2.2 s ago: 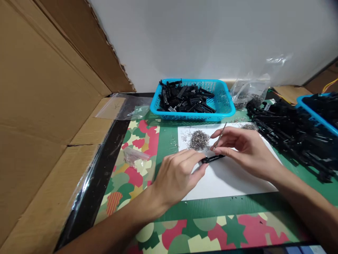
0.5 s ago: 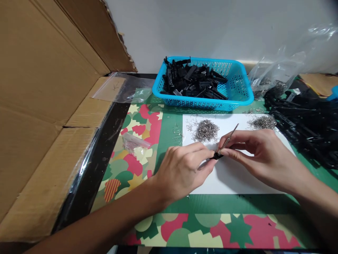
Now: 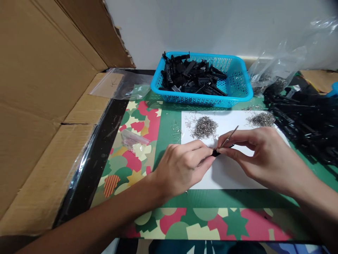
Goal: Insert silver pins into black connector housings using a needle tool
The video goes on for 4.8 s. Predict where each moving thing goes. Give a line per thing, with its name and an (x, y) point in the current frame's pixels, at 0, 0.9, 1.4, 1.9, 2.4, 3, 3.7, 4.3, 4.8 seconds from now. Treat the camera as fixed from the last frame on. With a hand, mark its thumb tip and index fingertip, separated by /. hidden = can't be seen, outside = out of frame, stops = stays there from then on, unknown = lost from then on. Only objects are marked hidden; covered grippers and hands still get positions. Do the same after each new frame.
metal needle tool: (229, 138) (254, 116) (264, 112) (241, 120) (247, 119) (232, 159) (243, 161) (254, 138) (251, 146)
black connector housing: (217, 152) (220, 148) (221, 146) (221, 142) (219, 136) (208, 147) (212, 141) (217, 141) (220, 150)
left hand: (212, 156)/(212, 158) (211, 155)/(213, 152) (213, 154)/(218, 149) (209, 152)/(224, 148) (207, 153)/(221, 149) (212, 150)/(213, 158) (209, 148)/(212, 154) (212, 151)/(220, 150) (212, 157)/(223, 159)
right hand: (223, 149)/(216, 155) (249, 118)/(246, 124) (262, 111)/(261, 121) (243, 121)/(239, 124) (243, 122)/(244, 128) (216, 152)/(220, 157) (216, 148)/(213, 151) (227, 138)/(232, 143) (229, 143)/(235, 150)

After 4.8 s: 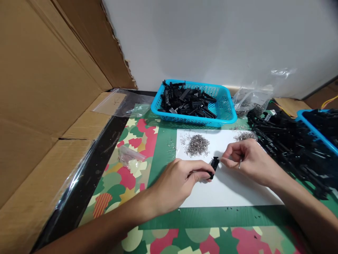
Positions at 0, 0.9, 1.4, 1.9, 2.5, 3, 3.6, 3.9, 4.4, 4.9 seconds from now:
metal needle tool: (240, 163) (239, 159) (233, 142) (239, 141) (232, 145) (231, 146) (227, 150) (223, 147) (219, 147) hidden
black connector housing: (213, 167) (213, 164) (211, 164) (212, 167) (214, 167) (214, 168) (211, 167) (210, 165) (206, 154) (292, 96)
left hand: (206, 173)/(216, 176) (207, 170)/(213, 171) (211, 175)/(211, 167) (212, 178)/(217, 165) (213, 178)/(219, 164) (213, 180)/(222, 168) (205, 176)/(216, 166) (203, 174)/(212, 166) unknown
right hand: (221, 160)/(227, 167) (221, 156)/(223, 160) (229, 142)/(218, 142) (229, 146)/(228, 159) (223, 155)/(222, 158) (221, 155)/(222, 159) (223, 155)/(220, 159) (223, 155)/(219, 160) (218, 149)/(212, 152) (295, 102)/(287, 107)

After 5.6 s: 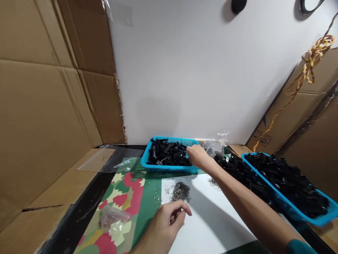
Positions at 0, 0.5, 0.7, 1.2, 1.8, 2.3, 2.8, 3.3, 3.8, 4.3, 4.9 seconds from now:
metal needle tool: hidden hidden hidden hidden (215, 181) (218, 176) (216, 174) (213, 175) (203, 194) (207, 203) (210, 212)
black connector housing: hidden (189, 152) (197, 194) (189, 200) (187, 190) (186, 188) (189, 191) (187, 189) (183, 188) (191, 194) (189, 194)
left hand: (187, 207)/(190, 217) (186, 202)/(189, 201) (185, 202)/(181, 185) (190, 205)/(186, 205) (190, 203)/(192, 210) (187, 200)/(191, 207) (189, 204)/(194, 211) (188, 201)/(193, 206) (190, 201)/(194, 203) (194, 203)/(198, 215) (193, 204)/(194, 217)
right hand: (184, 158)/(185, 150) (190, 155)/(192, 158) (202, 196)/(198, 198) (199, 185)/(202, 193) (216, 180)/(215, 183) (217, 176)/(214, 176) (214, 173)/(213, 177) (213, 175)/(213, 177) (195, 194)/(196, 201) (195, 203)/(191, 207) (196, 210)/(190, 207)

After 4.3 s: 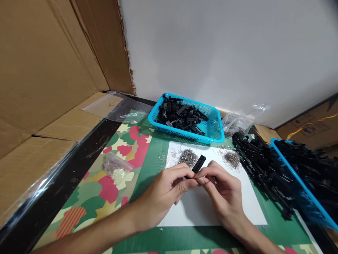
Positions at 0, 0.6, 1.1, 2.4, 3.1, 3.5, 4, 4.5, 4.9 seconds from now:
metal needle tool: (215, 181) (218, 192) (219, 179) (213, 169) (231, 163) (220, 166) (217, 166) (215, 167) (213, 169)
black connector housing: (197, 167) (194, 166) (196, 167) (198, 180) stops
left hand: (200, 178)/(201, 189) (199, 179)/(196, 191) (199, 182)/(199, 189) (196, 188)/(192, 196) (198, 191)/(195, 196) (197, 189)/(195, 195) (196, 193)/(194, 199) (196, 196)/(194, 202) (195, 194)/(194, 202)
right hand: (200, 177)/(194, 180) (199, 184)/(194, 180) (204, 176)/(201, 182) (206, 178)/(212, 185) (226, 156)/(212, 168) (219, 152)/(212, 171) (208, 173)/(208, 179) (206, 176)/(205, 184) (203, 178)/(204, 183)

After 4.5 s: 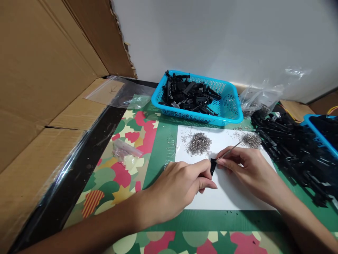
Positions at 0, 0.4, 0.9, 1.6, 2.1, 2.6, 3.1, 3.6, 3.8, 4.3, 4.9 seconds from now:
metal needle tool: (229, 150) (227, 152) (227, 139) (221, 151) (222, 149) (221, 153) (224, 157) (226, 164) (226, 164) (233, 178) (224, 189)
black connector housing: (212, 167) (212, 166) (205, 142) (204, 143) (203, 143) (198, 139) (203, 145) (201, 143) (202, 145) (205, 146) (210, 156)
left hand: (209, 180)/(207, 186) (208, 178)/(207, 186) (202, 156)/(202, 161) (204, 156)/(203, 162) (203, 157)/(208, 163) (202, 155)/(213, 162) (211, 165)/(211, 168) (206, 163)/(207, 168) (206, 164)/(208, 169) (208, 163)/(206, 136) (207, 172)/(210, 142)
right hand: (219, 159)/(219, 168) (216, 162)/(217, 167) (219, 147)/(217, 155) (212, 152)/(211, 155) (217, 150)/(217, 155) (217, 152)/(216, 155) (212, 165)/(213, 166) (211, 166)/(210, 167) (213, 162)/(210, 166) (225, 164)/(221, 167) (222, 176)/(215, 179)

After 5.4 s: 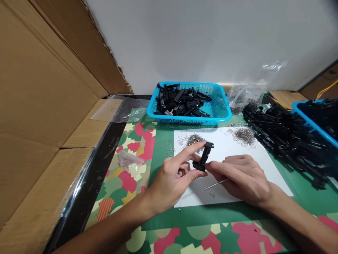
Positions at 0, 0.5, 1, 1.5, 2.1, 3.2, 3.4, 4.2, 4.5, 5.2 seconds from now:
metal needle tool: (217, 183) (217, 186) (220, 175) (221, 171) (233, 149) (215, 154) (216, 155) (208, 179) (219, 167) (274, 108)
black connector housing: (204, 157) (203, 156) (206, 156) (208, 161) (211, 166) (208, 168) (207, 167) (194, 145) (197, 144) (255, 108)
left hand: (202, 171)/(205, 144) (205, 172)/(201, 143) (203, 168)/(208, 151) (204, 170)/(204, 162) (203, 173)/(205, 170) (204, 174)/(205, 171) (203, 172)/(204, 173) (194, 154)/(190, 149) (194, 157)/(191, 151) (190, 158)/(197, 148)
right hand: (219, 169)/(207, 172) (220, 169)/(207, 173) (220, 163)/(208, 169) (221, 160)/(210, 166) (220, 149)/(215, 160) (206, 162)/(208, 169) (207, 162)/(208, 169) (204, 189)/(210, 182) (212, 167)/(209, 175) (266, 112)/(266, 110)

